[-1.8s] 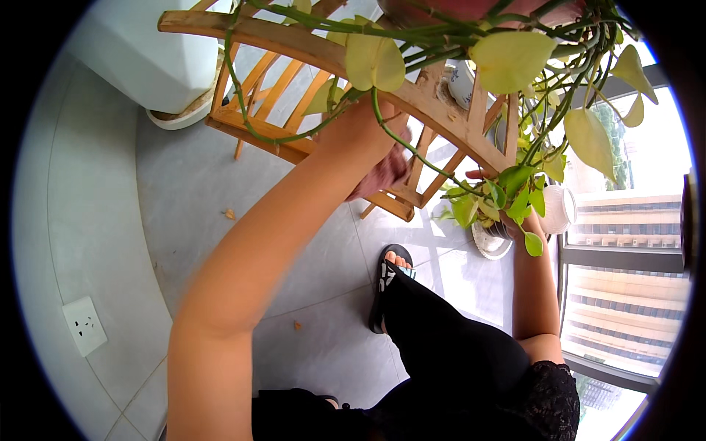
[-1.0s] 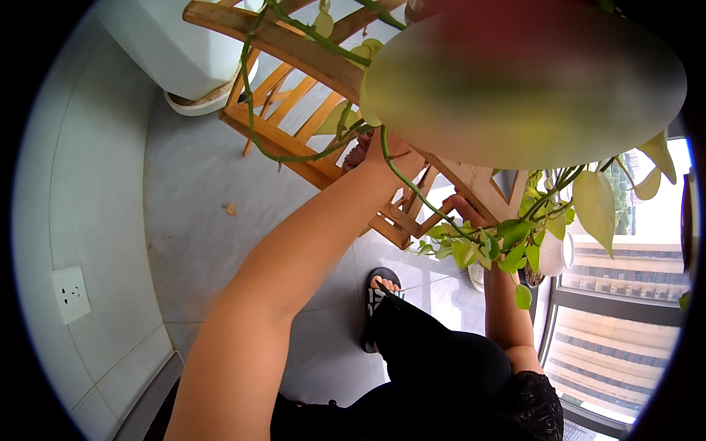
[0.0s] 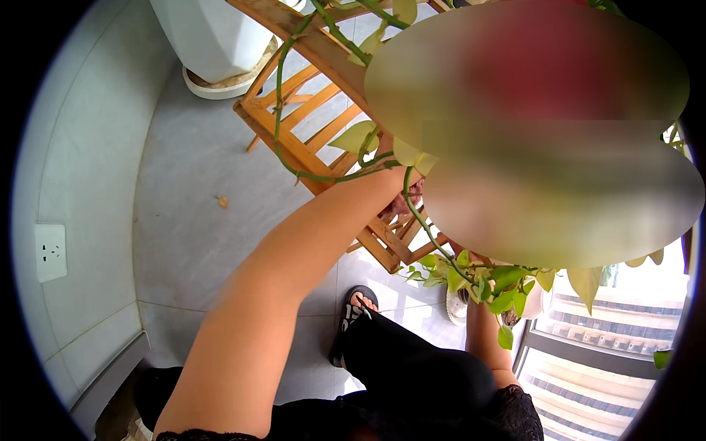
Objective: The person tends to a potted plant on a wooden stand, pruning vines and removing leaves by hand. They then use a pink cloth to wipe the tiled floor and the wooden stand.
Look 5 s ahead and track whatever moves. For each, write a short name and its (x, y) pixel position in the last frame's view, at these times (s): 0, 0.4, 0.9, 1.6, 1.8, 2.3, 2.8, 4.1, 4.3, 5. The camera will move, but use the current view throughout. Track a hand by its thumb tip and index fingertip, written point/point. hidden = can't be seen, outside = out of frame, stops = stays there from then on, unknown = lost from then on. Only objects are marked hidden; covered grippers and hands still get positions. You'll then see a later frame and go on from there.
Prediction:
pink cloth: (404, 201) (399, 218) (392, 220) (415, 153) (386, 192) (379, 182) (397, 193) (384, 97) (419, 158) (407, 108)
left hand: (431, 174)/(430, 167) (395, 185)/(400, 179) (395, 200)/(406, 198) (361, 222)/(370, 178) (350, 233)/(360, 181) (351, 231)/(356, 185) (351, 232)/(356, 187) (349, 237)/(354, 190) stops
right hand: (454, 240)/(457, 230) (456, 233)/(459, 223) (446, 268)/(463, 251) (411, 166)/(416, 138) (394, 213)/(386, 183) (395, 207)/(396, 194) (398, 229)/(403, 214) (396, 116)/(401, 107) (401, 144)/(405, 134) (389, 117)/(391, 107)

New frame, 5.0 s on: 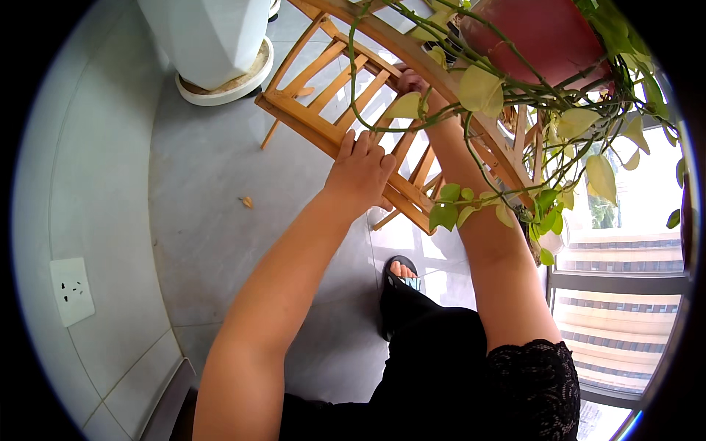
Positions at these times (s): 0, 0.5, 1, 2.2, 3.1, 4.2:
pink cloth: (409, 82) (429, 180) (438, 177) (308, 176) outside (399, 15)
pothos plant in red pot: (535, 40) (535, 40) (535, 40) (535, 40) (535, 40) (565, 39)
left hand: (386, 205)/(381, 164) (387, 205)/(383, 163) (384, 205)/(382, 162) (267, 158)/(285, 157) (277, 21)/outside (370, 17)/outside
right hand: (395, 92)/(395, 83) (431, 214)/(428, 193) (433, 226)/(428, 206) (314, 196)/(300, 170) (394, 247)/(369, 212) (598, 101)/(578, 83)

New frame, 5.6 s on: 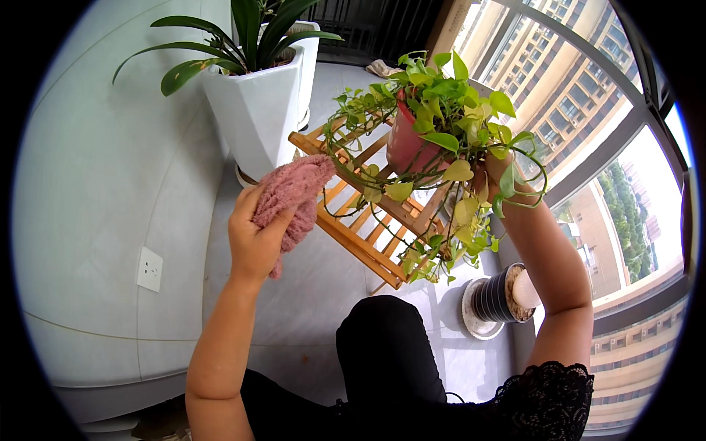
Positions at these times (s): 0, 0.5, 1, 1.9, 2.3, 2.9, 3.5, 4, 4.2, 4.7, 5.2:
pink cloth: (293, 198) (290, 201) (294, 208) (364, 261) (377, 270) (312, 248) (322, 132) (328, 128) (344, 117) (317, 138) (346, 114)
pothos plant in red pot: (430, 130) (436, 117) (424, 135) (427, 131) (427, 131) (427, 133) (428, 127) (434, 127) stops
left hand: (288, 206)/(280, 184) (285, 207)/(277, 185) (293, 214)/(284, 191) (373, 269)/(359, 231) (325, 220)/(327, 222) (336, 78)/(343, 98) (376, 68)/(377, 77) (301, 132)/(300, 128) (304, 136)/(304, 131) (301, 136)/(302, 131) (304, 136)/(304, 124)
right hand: (475, 124)/(445, 126) (490, 110)/(455, 106) (448, 115)/(419, 115) (366, 290)/(373, 238) (380, 287)/(397, 247) (326, 257)/(314, 223) (340, 106)/(331, 109) (332, 116)/(328, 115) (354, 102)/(342, 108) (330, 133)/(331, 126) (346, 100)/(342, 100)

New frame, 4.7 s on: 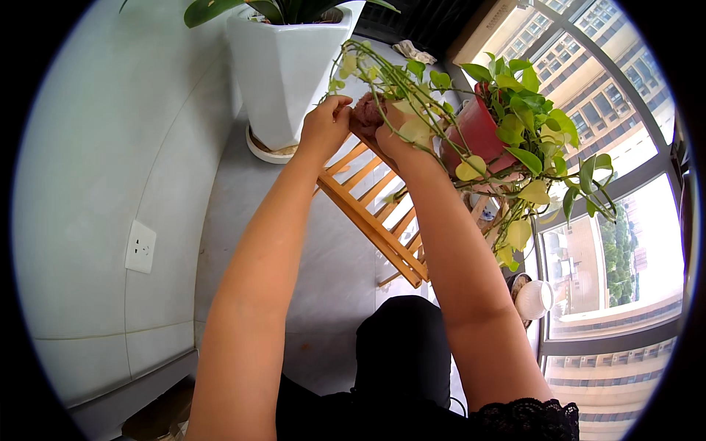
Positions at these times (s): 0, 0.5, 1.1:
pink cloth: (368, 112) (403, 93) hidden
right hand: (387, 110)/(387, 102) (406, 78)/(400, 77) (381, 137)/(385, 132)

